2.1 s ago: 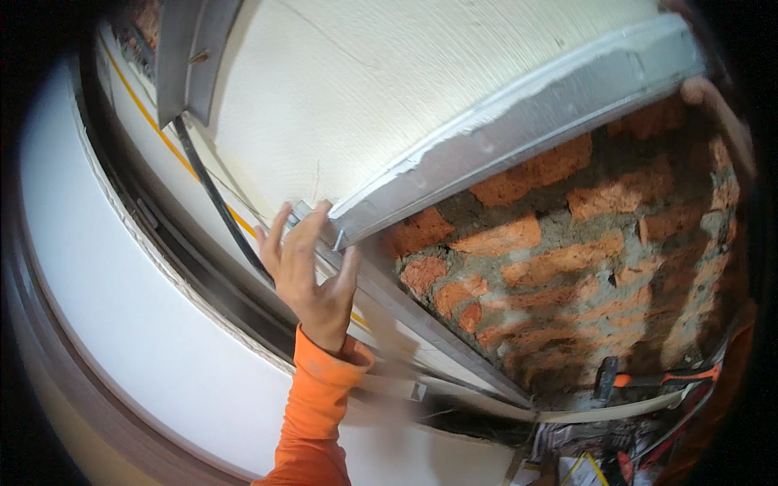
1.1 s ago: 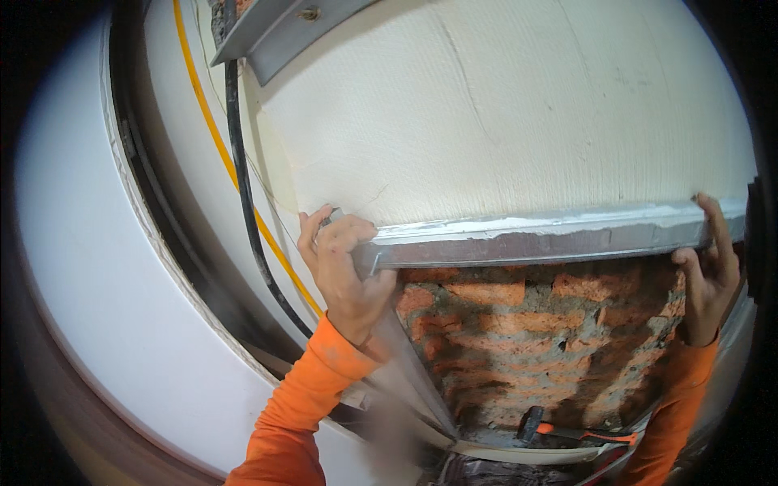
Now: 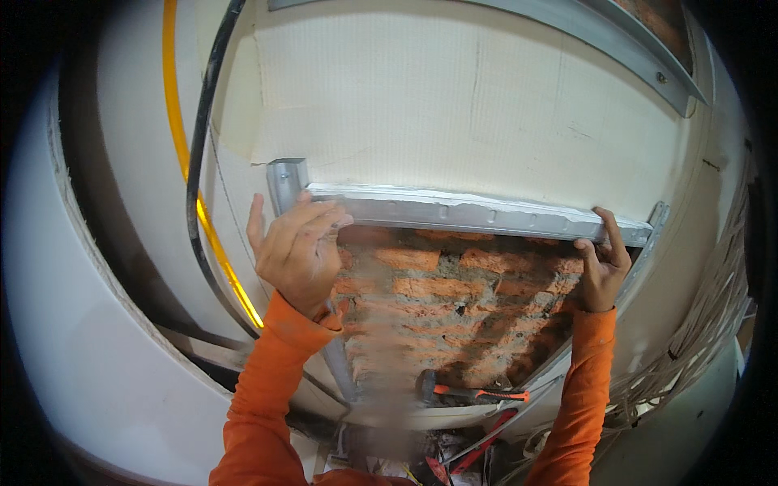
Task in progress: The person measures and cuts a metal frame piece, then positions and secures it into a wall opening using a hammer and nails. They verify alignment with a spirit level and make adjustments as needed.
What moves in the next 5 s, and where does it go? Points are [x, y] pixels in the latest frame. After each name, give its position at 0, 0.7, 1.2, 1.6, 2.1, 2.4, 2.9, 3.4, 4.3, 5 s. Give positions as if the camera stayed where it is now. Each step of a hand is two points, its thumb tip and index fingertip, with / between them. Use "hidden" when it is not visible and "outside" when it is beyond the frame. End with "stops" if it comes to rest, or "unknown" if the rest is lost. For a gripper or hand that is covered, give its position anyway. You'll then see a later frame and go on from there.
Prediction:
silver metal frame channel: [474, 214] [479, 276] [484, 294] [479, 354] [487, 445] [479, 461] outside outside outside outside
left hand: [332, 214]/[340, 216] [312, 279]/[325, 284] [319, 276]/[324, 280] [355, 330]/[344, 326] [393, 421]/[393, 418] [409, 445]/[412, 441] outside outside outside outside
right hand: [578, 239]/[597, 212] [587, 286]/[604, 250] [582, 317]/[597, 282] [562, 373]/[584, 341] [527, 450]/[541, 427] [500, 473]/[518, 453] outside outside outside outside

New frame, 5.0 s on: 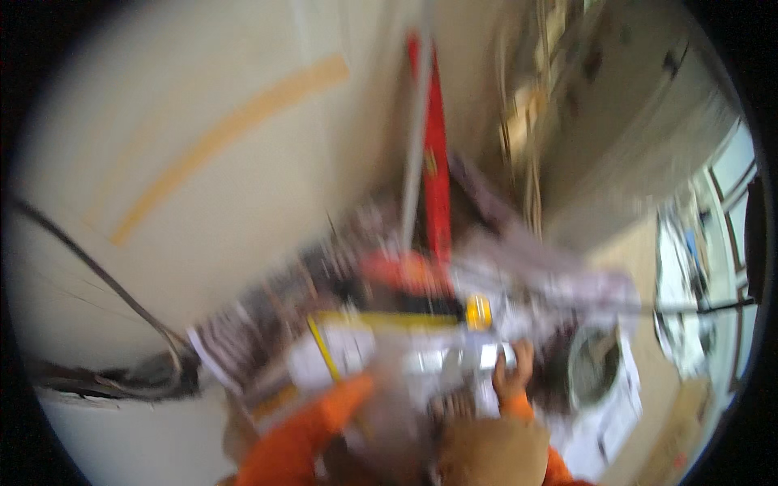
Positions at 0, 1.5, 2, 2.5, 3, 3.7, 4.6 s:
hammer with orange and black handle: hidden [620, 271] [477, 390] [464, 404] [488, 412] [493, 401] [484, 392]
left hand: [411, 364]/[410, 351] [407, 357]/[414, 352] [398, 362]/[408, 356] [403, 362]/[404, 356] [405, 372]/[404, 362] [405, 363]/[407, 353] [385, 345]/[383, 343]
right hand: [504, 355]/[511, 345] [573, 315]/[578, 301] [474, 395]/[474, 404] [464, 410]/[466, 401] [486, 419]/[488, 420] [489, 407]/[487, 406] [482, 398]/[479, 402]

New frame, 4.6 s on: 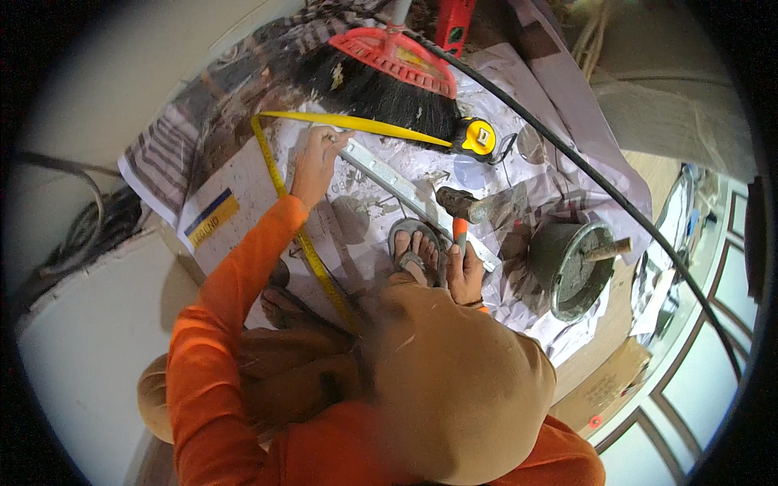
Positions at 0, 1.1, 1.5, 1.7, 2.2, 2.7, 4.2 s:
silver metal frame channel: [407, 194] [405, 185] [400, 188] [404, 184] [409, 188] [404, 184] [425, 205]
hammer with orange and black handle: [459, 238] [423, 200] [400, 199] [409, 205] [419, 198] [413, 200] [394, 194]
left hand: [345, 147]/[343, 145] [355, 162]/[358, 159] [351, 164]/[364, 157] [353, 162]/[368, 155] [356, 160]/[373, 155] [355, 160]/[371, 157] [346, 161]/[364, 143]
right hand: [456, 247]/[451, 249] [418, 209]/[419, 216] [394, 208]/[406, 205] [397, 207]/[408, 205] [407, 202]/[415, 201] [404, 205]/[413, 201] [394, 209]/[402, 207]

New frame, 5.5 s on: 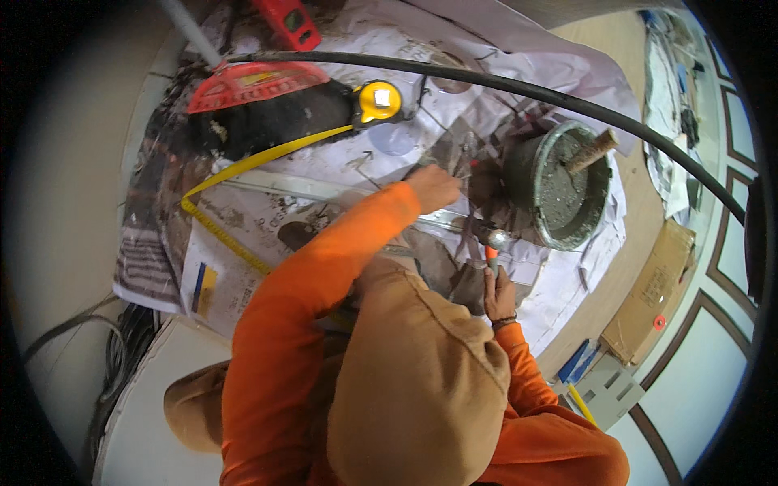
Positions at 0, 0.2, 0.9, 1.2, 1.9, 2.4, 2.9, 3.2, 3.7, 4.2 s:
silver metal frame channel: [340, 196] [344, 198] [352, 198] [358, 198] [348, 196] stops
hammer with orange and black handle: [492, 262] [496, 262] [491, 260] [483, 260] [477, 267] [465, 268] [466, 266] [469, 270] [474, 273] [468, 268]
left hand: [443, 198]/[443, 195] [443, 205]/[445, 201] [430, 219]/[434, 216] [426, 220]/[434, 216] [418, 223]/[424, 220] [423, 224]/[433, 220] [422, 225]/[432, 220] [424, 224]/[432, 219] stops
right hand: [488, 272]/[490, 275] [490, 268]/[491, 271] [485, 266]/[487, 269] [478, 266]/[480, 268] [470, 269]/[474, 272] [460, 276]/[467, 273] [464, 274]/[470, 271] stops

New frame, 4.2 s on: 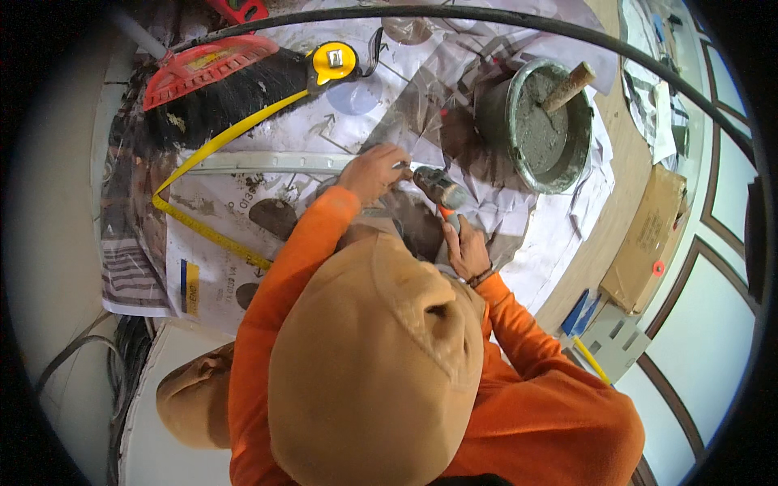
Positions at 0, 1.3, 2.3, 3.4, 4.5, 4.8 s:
hammer with orange and black handle: [451, 221] [447, 213] [423, 155] hidden hidden hidden
left hand: [400, 176]/[406, 170] [393, 180]/[416, 153] unknown
right hand: [445, 225]/[452, 219] [445, 222]/[448, 219] [423, 172]/[436, 166] unknown

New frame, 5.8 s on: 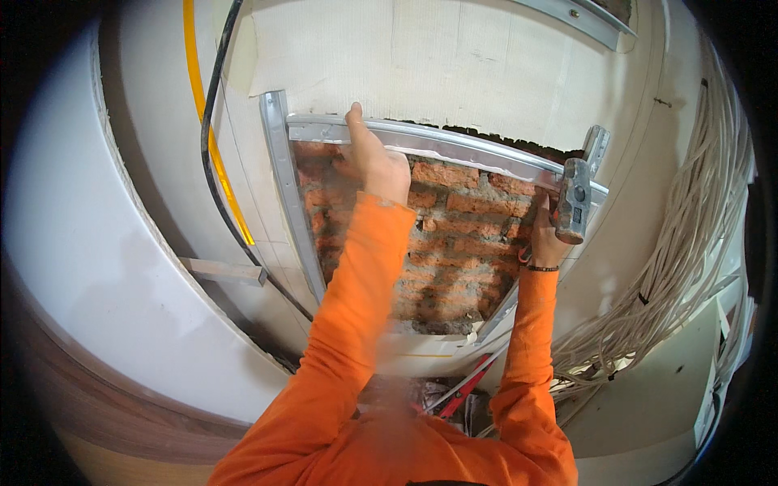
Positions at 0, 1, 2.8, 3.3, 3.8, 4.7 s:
silver metal frame channel: [450, 147] [434, 122] [416, 101] [408, 102] [408, 113] [442, 136]
hammer with orange and black handle: [559, 221] [544, 173] [576, 176] [581, 177] [579, 179] [548, 187]
left hand: [355, 110]/[356, 116] [348, 99]/[339, 130] [324, 120]/[315, 104] [322, 127]/[316, 111] [318, 129]/[318, 113] [316, 140]/[317, 130]
right hand: [545, 196]/[550, 186] [527, 157]/[551, 141] [558, 153]/[571, 147] [560, 155]/[573, 153] [560, 161]/[567, 162] [530, 168]/[543, 158]

